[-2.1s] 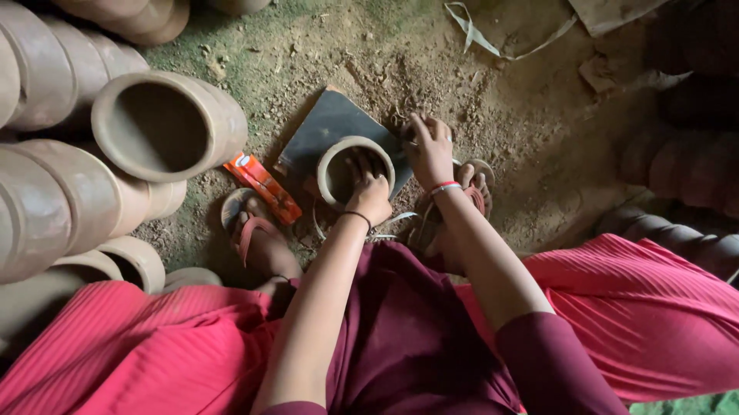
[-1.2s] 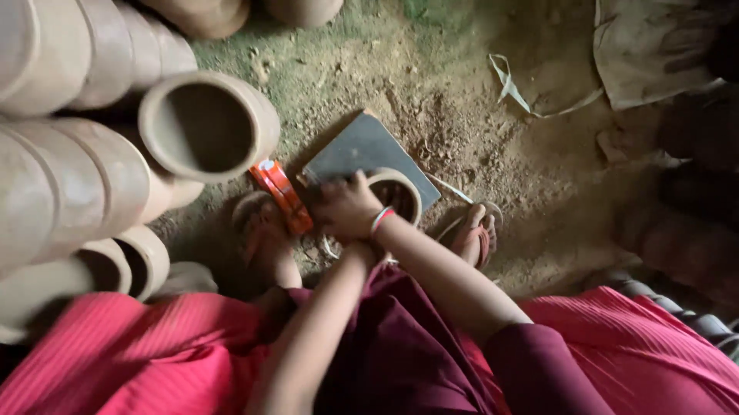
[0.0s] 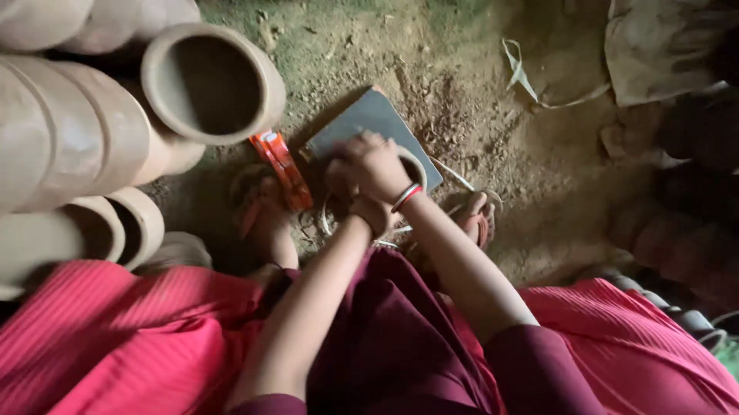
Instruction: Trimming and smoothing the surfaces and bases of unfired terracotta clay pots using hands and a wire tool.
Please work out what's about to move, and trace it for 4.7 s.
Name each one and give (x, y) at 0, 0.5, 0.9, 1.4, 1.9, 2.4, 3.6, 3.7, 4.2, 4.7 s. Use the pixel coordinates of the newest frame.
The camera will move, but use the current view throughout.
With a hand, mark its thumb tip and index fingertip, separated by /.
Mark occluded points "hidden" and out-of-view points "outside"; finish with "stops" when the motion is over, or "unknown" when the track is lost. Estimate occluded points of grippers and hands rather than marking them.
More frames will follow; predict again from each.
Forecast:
unfired clay pot: (388, 182) (370, 193) (389, 207) (371, 197) (380, 193) (378, 194) (486, 328) (494, 325) (488, 316) (458, 303)
metal ring scraper: hidden hidden hidden hidden hidden hidden (534, 349) (524, 380) (512, 373) (491, 350)
left hand: (395, 214)/(385, 202) (392, 212)/(396, 180) (394, 215)/(394, 208) (391, 223)/(398, 197) (386, 214)/(385, 200) (390, 227)/(392, 216) (473, 307)/(441, 327) (470, 301)/(440, 335) (478, 317)/(460, 335) (456, 305)/(435, 325)
right hand: (336, 166)/(339, 147) (415, 180)/(410, 168) (338, 234)/(340, 227) (407, 187)/(415, 165) (345, 207)/(328, 179) (350, 206)/(332, 188) (537, 348)/(571, 301) (483, 368)/(557, 340) (468, 345)/(536, 339) (459, 323)/(514, 320)

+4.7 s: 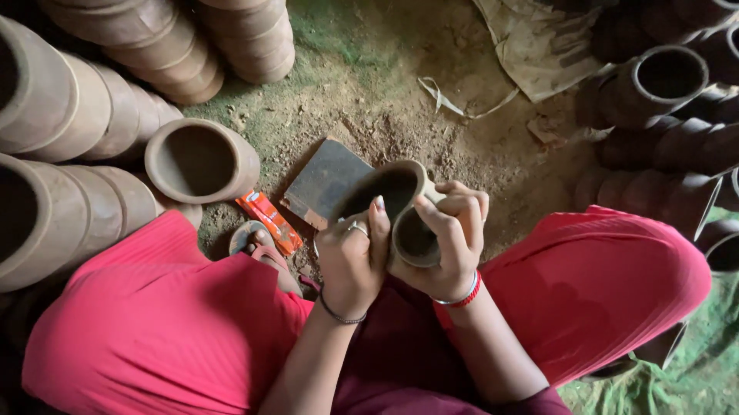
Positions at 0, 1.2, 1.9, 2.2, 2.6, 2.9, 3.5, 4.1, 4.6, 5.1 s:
unfired clay pot: (385, 207) (387, 219) (414, 222) (419, 223) (407, 218) (403, 217) (407, 226) (376, 227) (399, 251) (398, 246)
metal ring scraper: (418, 235) (430, 269) (454, 176) (475, 206) (440, 239) (434, 243) (436, 271) (501, 226) (479, 235) (461, 234)
left hand: (381, 208)/(378, 235) (325, 190)/(340, 235) (364, 207)/(361, 250) (411, 224)/(396, 250) (396, 222)/(379, 260) (392, 224)/(376, 258) (348, 215)/(347, 259) (339, 274)/(353, 212) (335, 286)/(367, 233) (430, 294)/(434, 264)
right hand: (395, 227)/(419, 201) (400, 262)/(431, 230) (464, 198)/(446, 171) (473, 222)/(481, 166) (416, 250)/(443, 203) (405, 247)/(438, 206) (404, 269)/(435, 233) (535, 244)/(512, 200) (475, 265)/(462, 220) (455, 254)/(437, 220)

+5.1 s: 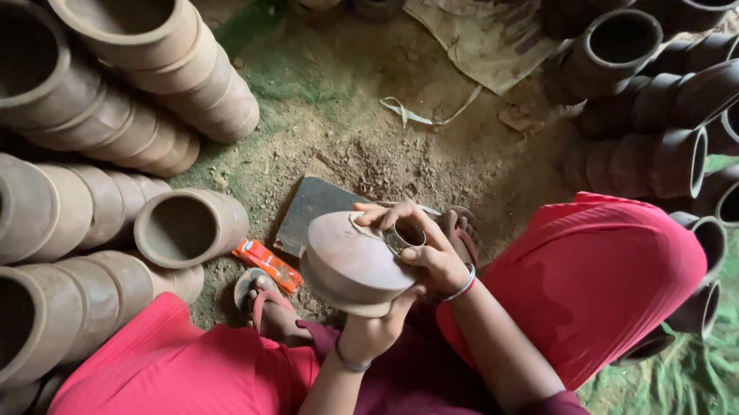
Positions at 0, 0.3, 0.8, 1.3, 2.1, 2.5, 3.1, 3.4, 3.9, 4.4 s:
unfired clay pot: (360, 262) (361, 275) (365, 274) (356, 267) (348, 265) (329, 245) (338, 237) (339, 242) (384, 254) (377, 256)
metal ring scraper: (408, 234) (437, 249) (417, 242) (407, 234) (407, 234) (402, 225) (395, 211) (392, 205) (388, 197) (419, 185)
left hand: (411, 296)/(406, 267) (403, 288)/(401, 255) (388, 344)/(371, 268) (410, 275)/(412, 249) (402, 317)/(382, 254) (397, 281)/(388, 257) (289, 251)/(312, 235) (311, 259)/(332, 288) (383, 271)/(389, 286) (387, 266)/(390, 279)
right hand: (404, 256)/(384, 227) (450, 270)/(421, 243) (417, 269)/(396, 242) (404, 256)/(387, 229) (398, 263)/(384, 233) (406, 238)/(388, 214) (357, 292)/(352, 260) (380, 204)/(366, 173) (400, 190)/(377, 167) (436, 197)/(414, 151)

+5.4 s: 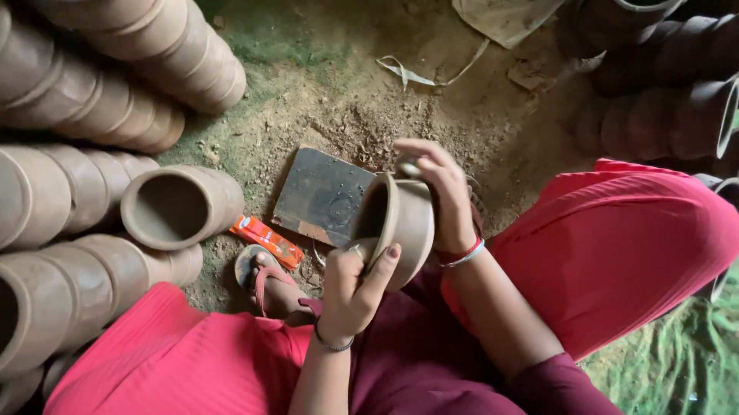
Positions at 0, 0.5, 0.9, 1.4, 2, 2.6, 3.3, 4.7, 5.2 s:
unfired clay pot: (394, 229) (274, 180) (266, 216) (306, 250) (353, 242) (335, 231) (372, 240) (208, 195) hidden
metal ring scraper: (409, 168) (452, 151) (383, 229) (371, 248) (388, 178) (372, 267) (418, 169) (503, 176) (478, 234)
dark rectangular board: (326, 198) (326, 198) (326, 198) (326, 198) (326, 198) (326, 198) (326, 198) (326, 198) (358, 225)
left hand: (394, 248)/(387, 272) (334, 204)/(312, 210) (299, 256)/(288, 243) (350, 305)/(325, 288) (368, 293)/(358, 271) (280, 289)/(334, 216) (399, 258)/(402, 263) (323, 180)/(307, 156) (301, 213)/(290, 220)
right hand: (423, 164)/(397, 148) (473, 149)/(445, 121) (385, 243)/(374, 194) (375, 267)/(346, 231) (401, 192)/(379, 164) (356, 280)/(356, 243) (433, 174)/(403, 148) (488, 171)/(507, 169) (472, 230)/(491, 239)

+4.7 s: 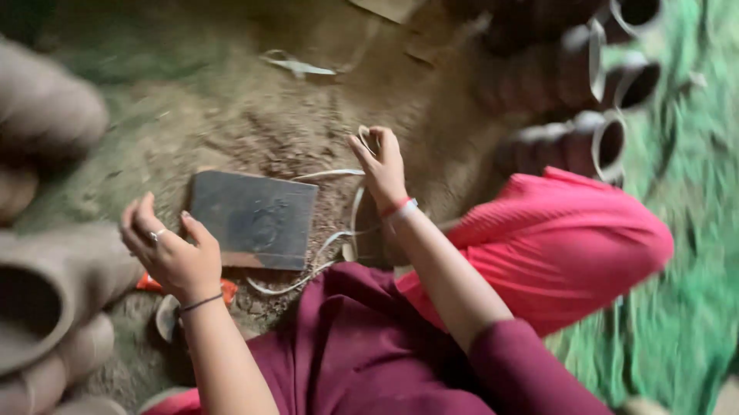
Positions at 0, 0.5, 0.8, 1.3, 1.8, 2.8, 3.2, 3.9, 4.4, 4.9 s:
unfired clay pot: (29, 302) hidden hidden hidden hidden outside outside stops
unfired clay pot: hidden hidden hidden (517, 249) (498, 244) (302, 218) (300, 225) (294, 230) (289, 223) (291, 222)
metal ring scraper: (368, 141) (378, 201) (364, 209) (406, 219) (386, 221) (326, 226) hidden hidden hidden (333, 229)
dark rectangular board: (251, 220) (252, 244) (260, 248) (265, 250) (319, 214) (289, 211) stops
left hand: (184, 219)/(147, 202) (194, 257)/(188, 268) (214, 244)/(192, 259) (214, 253)/(207, 259) (280, 194)/(270, 187) (269, 203)/(268, 198) (284, 206)/(276, 196) (325, 253)/(324, 240) (320, 242)/(316, 227) (320, 244)/(313, 218)
right hand: (352, 141)/(369, 133) (370, 199)/(392, 199) (353, 219)/(370, 195) (397, 219)/(416, 212) (465, 209)/(494, 215) (315, 238)/(325, 214) (333, 217)/(331, 208) (261, 242)/(247, 230) (269, 232)/(254, 223) (329, 242)/(329, 214)

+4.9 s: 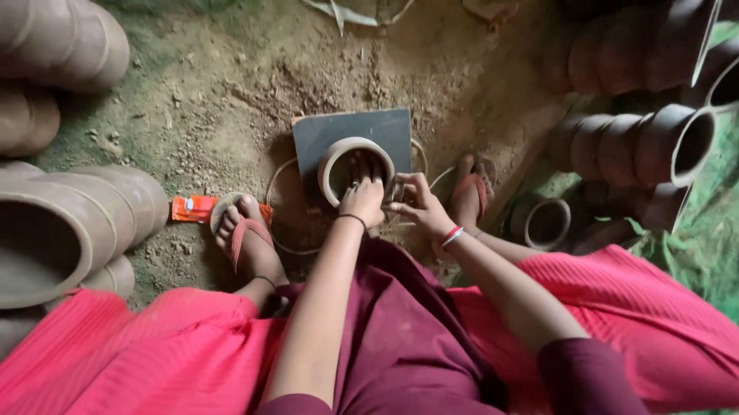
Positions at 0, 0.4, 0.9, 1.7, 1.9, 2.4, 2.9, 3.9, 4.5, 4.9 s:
unfired clay pot: (356, 174) (349, 172) (350, 176) (346, 159) (348, 155) (341, 152) (354, 156) (321, 163) (325, 156) (324, 154)
metal ring scraper: (400, 194) (385, 154) (390, 175) (399, 205) (418, 163) (406, 156) (393, 148) hidden (359, 169) (388, 178)
left hand: (380, 206)/(380, 175) (361, 203)/(363, 184) (357, 198)/(356, 196) (390, 177)/(372, 154) (391, 143)/(356, 126) (363, 187)/(364, 178) (367, 188)/(363, 182) (331, 174)/(324, 155) (341, 183)/(338, 185) (356, 184)/(353, 182)
right hand: (393, 207)/(400, 176) (375, 171)/(378, 128) (349, 162)/(329, 136) (385, 215)/(390, 187) (406, 175)/(421, 145) (302, 175)/(283, 144) (388, 172)/(386, 135) (274, 190)/(265, 159) (353, 184)/(352, 148) (377, 195)/(390, 163)

